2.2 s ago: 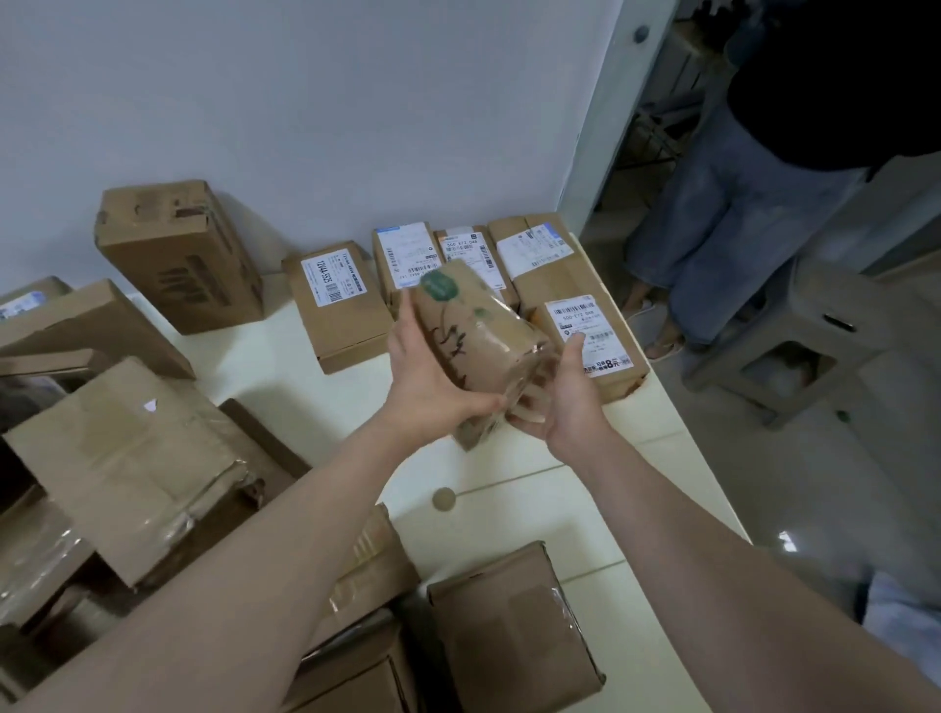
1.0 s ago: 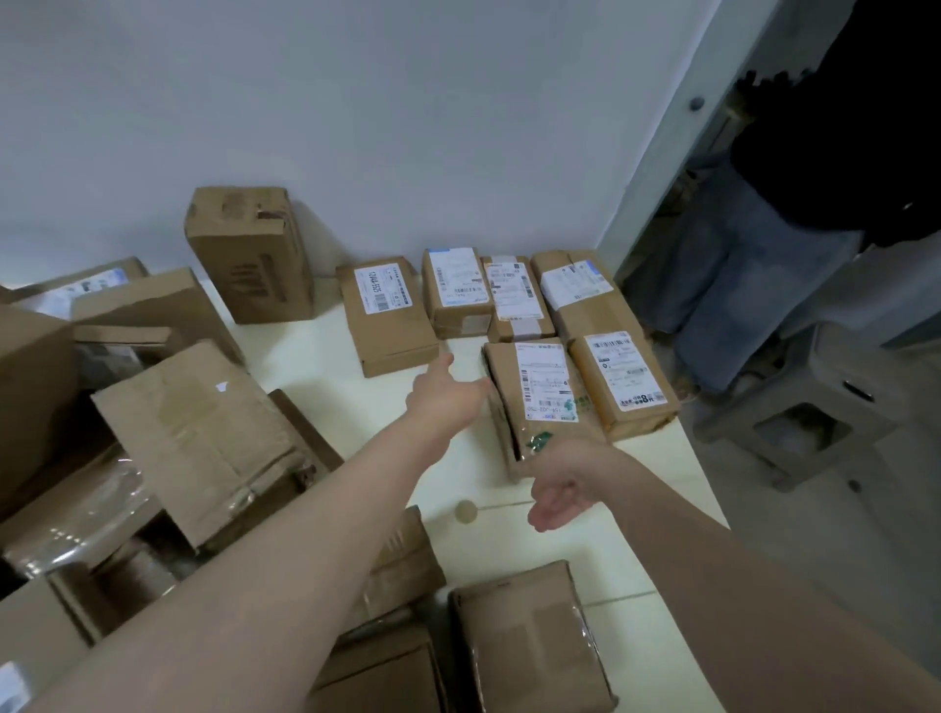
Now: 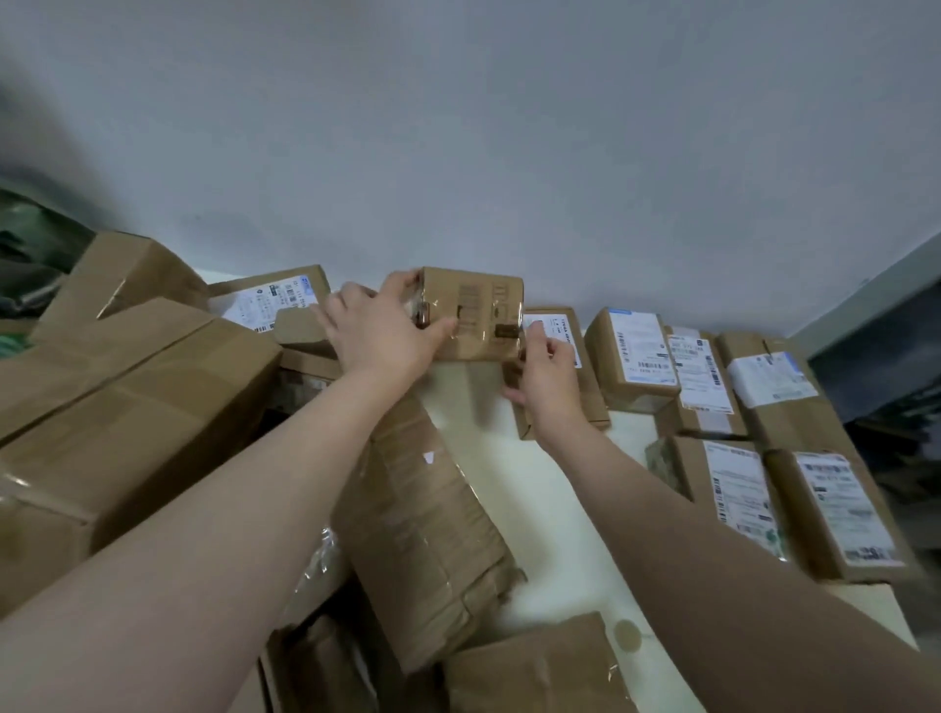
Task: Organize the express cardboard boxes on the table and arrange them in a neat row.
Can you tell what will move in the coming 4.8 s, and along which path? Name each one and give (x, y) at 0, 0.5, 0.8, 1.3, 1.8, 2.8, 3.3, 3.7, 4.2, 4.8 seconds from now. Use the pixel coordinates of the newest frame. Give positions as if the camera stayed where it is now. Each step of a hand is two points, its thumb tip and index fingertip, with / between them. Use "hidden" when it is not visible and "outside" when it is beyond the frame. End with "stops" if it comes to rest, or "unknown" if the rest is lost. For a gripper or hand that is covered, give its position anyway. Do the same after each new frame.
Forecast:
tall box with red-cornered label: (469, 315) (459, 351) (477, 329) (469, 337) stops
worn box with yellow-marked split label: (423, 529) (423, 529) (423, 529) (420, 568) (436, 569) (652, 533) (578, 523) (608, 532) (662, 513) (679, 525)
small box with red-marked label: hidden hidden hidden (311, 354) (199, 429) (427, 551) (428, 548) (428, 548) (428, 548) (426, 531)
left hand: (452, 317)/(410, 275) (417, 388)/(428, 361) (448, 375)/(459, 341) (377, 389)/(383, 362) (225, 523)/(239, 451) (481, 557)/(472, 502) (572, 468)/(514, 493) (575, 514)/(562, 518) (624, 552)/(614, 492) (496, 532)/(430, 489)
right hand: (529, 325)/(525, 338) (495, 370)/(495, 396) (485, 398)/(481, 384) (385, 500)/(442, 415) (451, 606)/(495, 482) (559, 597)/(616, 535) (660, 510)/(648, 493) (610, 538)/(637, 535) (752, 554)/(732, 576) (739, 525)/(729, 507)

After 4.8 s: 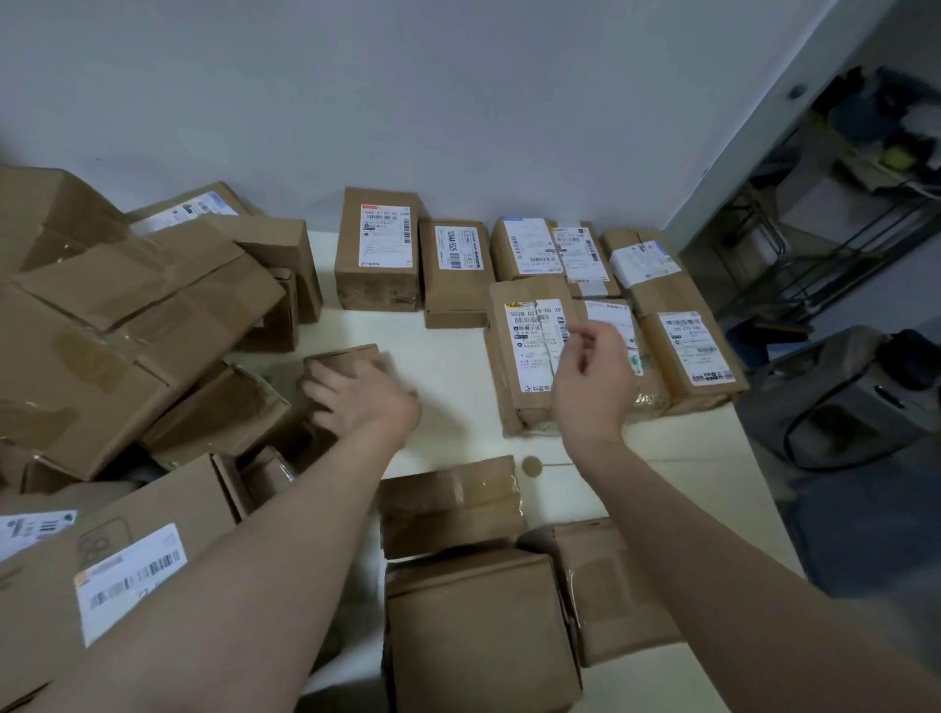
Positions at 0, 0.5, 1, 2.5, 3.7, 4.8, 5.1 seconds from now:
small box with red-marked label: (346, 382) (412, 375) (389, 387) (457, 367) stops
taped box with handwritten 2280: (451, 506) (451, 506) (451, 506) (441, 444) (630, 366) (752, 461) (752, 461)
cube-shaped taped box with white label: (610, 588) (610, 588) (610, 588) (610, 588) (610, 588) (608, 580) (639, 563)
left hand: (411, 390)/(353, 366) (407, 386)/(394, 375) (348, 369)/(345, 375) (352, 381)/(345, 389) (654, 342)/(621, 354) (657, 548)/(599, 518) (666, 482)/(654, 496)
right hand: (577, 335)/(569, 323) (456, 403)/(459, 404) (432, 406)/(434, 405) (496, 421)/(498, 413) (724, 381)/(697, 369) (712, 514)/(697, 524) (696, 484)/(644, 531)

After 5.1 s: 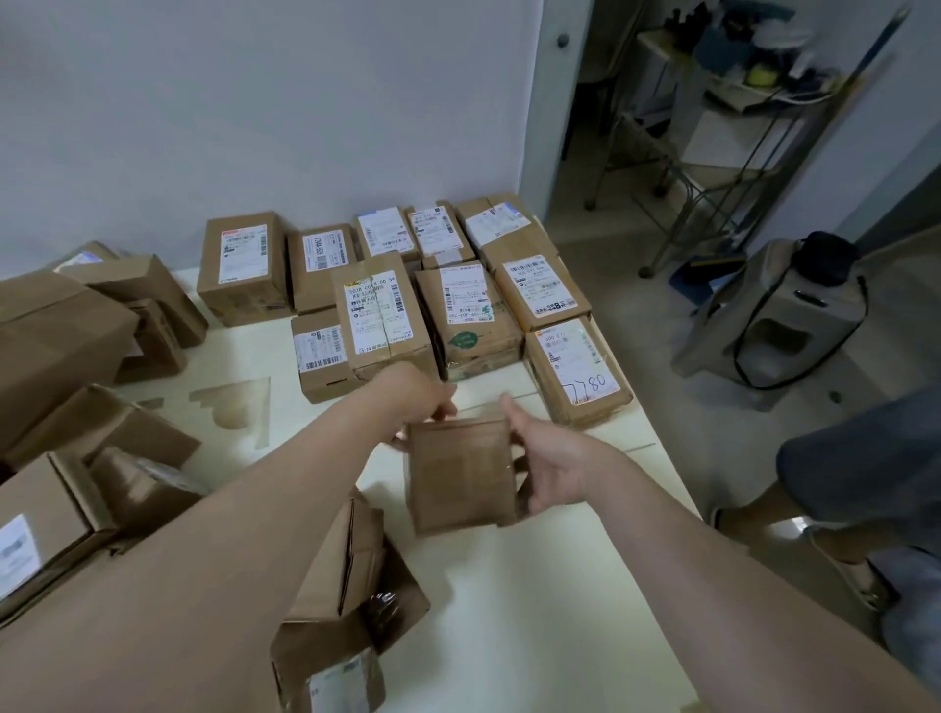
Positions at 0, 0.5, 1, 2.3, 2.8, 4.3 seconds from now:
cube-shaped taped box with white label: (460, 473) (512, 412) (522, 385) stops
plain cardboard box with long white label: (335, 559) (335, 559) (335, 559) (439, 519) (441, 502) (629, 476)
flat box with yellow-cornered label: (394, 595) (394, 595) (394, 595) (394, 595) (394, 595) (362, 551)
left hand: (458, 396)/(458, 411) (486, 434)/(497, 419) (485, 412)/(480, 399) (380, 464)/(392, 498) (460, 522)/(387, 473) (398, 496)/(340, 517)
right hand: (498, 394)/(476, 448) (516, 426)/(519, 432) (534, 411)/(570, 413) (441, 510)/(455, 485) (494, 542)/(497, 536) (389, 588)/(405, 581)

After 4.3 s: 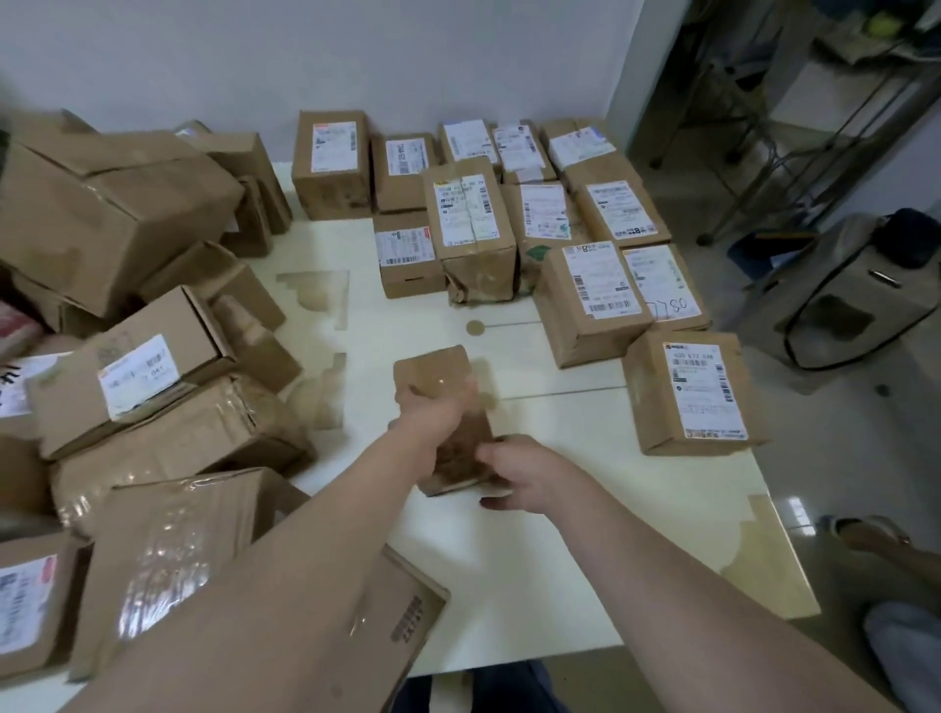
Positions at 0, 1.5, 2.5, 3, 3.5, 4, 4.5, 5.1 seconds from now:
plain cardboard box with long white label: (691, 391) (691, 391) (691, 391) (691, 391) (691, 391) (691, 391) (691, 391) (721, 386)
flat box with yellow-cornered label: (443, 416) (527, 340) stops
small box with blue-marked label: (385, 625) (385, 625) (493, 441) (498, 466) (596, 449) (608, 429) (614, 424) (637, 411)
left hand: (488, 364)/(420, 389) (452, 471)/(426, 446) (455, 343)/(453, 367) (462, 423)/(461, 441) (532, 371)/(518, 369) (559, 390)/(515, 376) (599, 414)/(569, 422) (628, 400)/(597, 406)
right hand: (463, 450)/(473, 452) (456, 495)/(480, 480) (553, 379)/(545, 380) (518, 422)/(532, 449) (604, 458)/(607, 455) (642, 445)/(642, 443) (666, 420)/(677, 465) (725, 438)/(785, 422)

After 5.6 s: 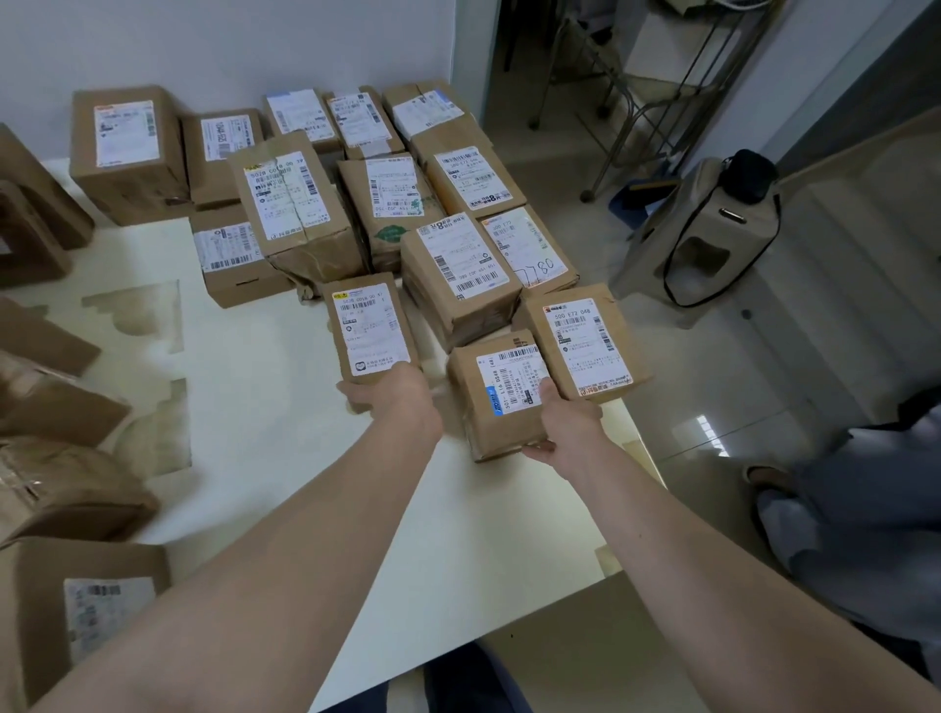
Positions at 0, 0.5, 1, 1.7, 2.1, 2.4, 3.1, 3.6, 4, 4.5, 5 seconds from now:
plain cardboard box with long white label: (581, 345) (579, 342) (565, 340) stops
small box with blue-marked label: (504, 391) (498, 381) (504, 406) (477, 382) (474, 369) stops
long flat box with small barcode label: outside outside outside outside outside outside (180, 333) (248, 365) (258, 378) stops
large taped box with 023 label: outside outside outside outside outside outside outside outside outside outside (118, 266)
left hand: (403, 366)/(359, 365) (417, 352)/(359, 337) (526, 345)/(499, 308) (471, 389)/(446, 298) (35, 317)/outside outside (37, 310)/(31, 311) outside outside outside outside
right hand: (536, 381)/(560, 404) (548, 368)/(573, 412) (582, 372)/(632, 348) (534, 336)/(543, 316) (223, 350)/(216, 348) outside (124, 398)/(124, 378) (105, 348)/(169, 320) outside outside (76, 235)/(146, 250)

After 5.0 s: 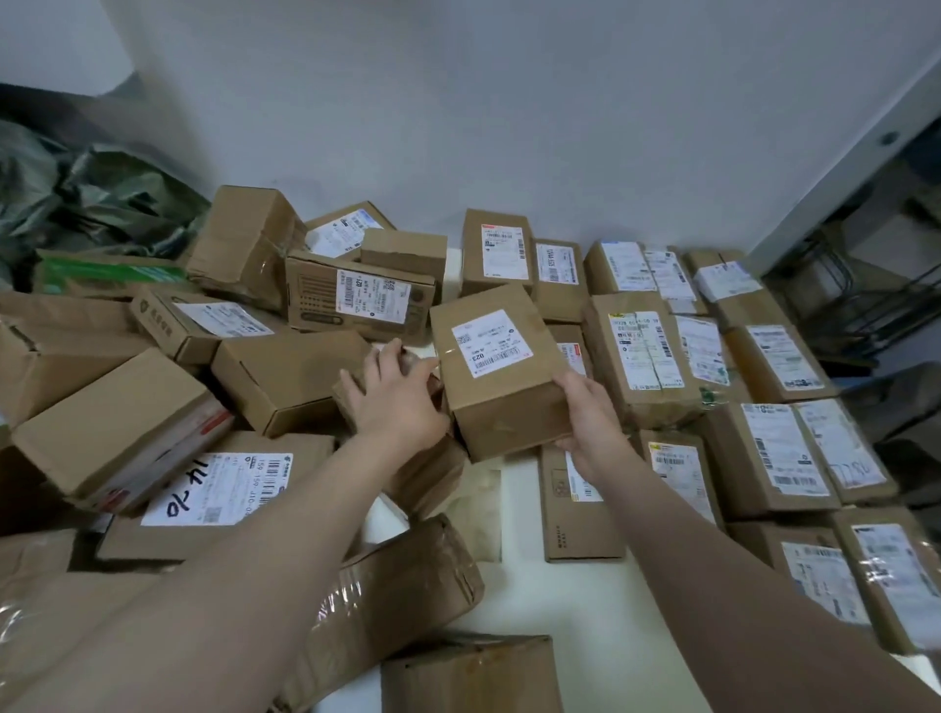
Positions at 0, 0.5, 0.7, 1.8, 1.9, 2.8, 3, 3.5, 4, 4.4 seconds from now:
flat printed box with white label: (360, 297) (360, 297) (360, 297) (337, 327) (334, 324) (320, 303) stops
narrow plain box with label on its edge: (404, 253) (404, 253) (404, 253) (421, 258) (415, 251) (424, 227) (422, 233) (424, 260) (427, 236) (448, 244)
left hand: (441, 412)/(435, 357) (439, 351)/(418, 339) (436, 354)/(433, 338) (316, 309)/(322, 303) (320, 301)/(329, 299) (378, 253)/(363, 183) (395, 248)/(388, 222) (392, 258)/(416, 216) (407, 237)/(375, 185) (394, 254)/(363, 213)
right hand: (549, 367)/(555, 375) (535, 376)/(552, 378) (520, 372)/(543, 366) (448, 279)/(441, 239) (459, 281)/(440, 245) (483, 247)/(458, 261) (479, 265)/(458, 272) (410, 231)/(444, 230) (432, 263)/(468, 248) (424, 233)/(472, 244)

